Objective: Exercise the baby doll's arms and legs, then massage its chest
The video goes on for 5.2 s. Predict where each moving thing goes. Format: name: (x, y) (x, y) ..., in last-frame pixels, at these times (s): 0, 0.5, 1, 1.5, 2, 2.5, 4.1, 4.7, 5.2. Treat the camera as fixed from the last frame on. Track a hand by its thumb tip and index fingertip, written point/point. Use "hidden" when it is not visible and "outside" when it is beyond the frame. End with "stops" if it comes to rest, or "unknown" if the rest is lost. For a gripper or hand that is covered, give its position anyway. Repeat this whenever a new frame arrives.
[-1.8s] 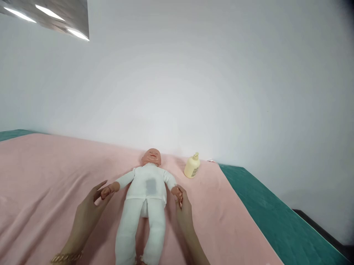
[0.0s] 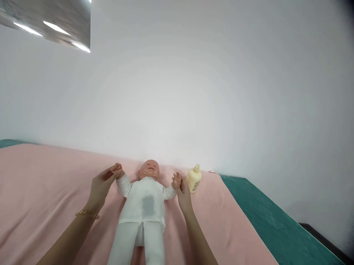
left hand: (120, 171)/(118, 166) (102, 216)/(101, 212) (98, 219)/(96, 206) (123, 170)/(122, 167) (131, 167)/(132, 168) (132, 165)/(131, 163) (106, 219)/(102, 205) (134, 165)/(132, 164) (136, 165)/(134, 176)
right hand: (173, 178)/(174, 173) (174, 234)/(176, 214) (181, 222)/(179, 214) (179, 178)/(177, 174) (173, 171)/(173, 169) (171, 173)/(170, 171) (180, 219)/(184, 205) (178, 174)/(175, 171) (166, 172)/(165, 171)

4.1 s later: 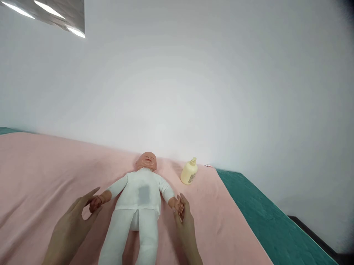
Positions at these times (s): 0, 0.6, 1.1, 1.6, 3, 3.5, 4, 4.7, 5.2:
left hand: (102, 205)/(99, 192) (131, 155)/(130, 155) (133, 156)/(132, 166) (128, 158)/(126, 156) (94, 176)/(90, 175) unknown
right hand: (175, 207)/(179, 195) (175, 166)/(172, 163) (163, 164)/(162, 163) (168, 165)/(169, 163) (186, 191)/(185, 185) (188, 186)/(183, 187) (186, 188)/(183, 185) (188, 186)/(184, 182) (185, 186)/(186, 183)

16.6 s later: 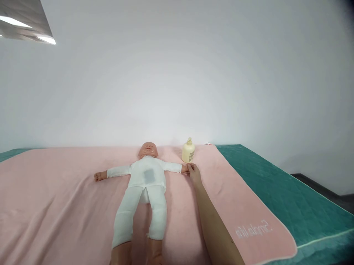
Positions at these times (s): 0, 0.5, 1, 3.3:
right hand: (187, 163)/(187, 164) (186, 162)/(186, 160) (167, 172)/(162, 165) (166, 175)/(162, 167)

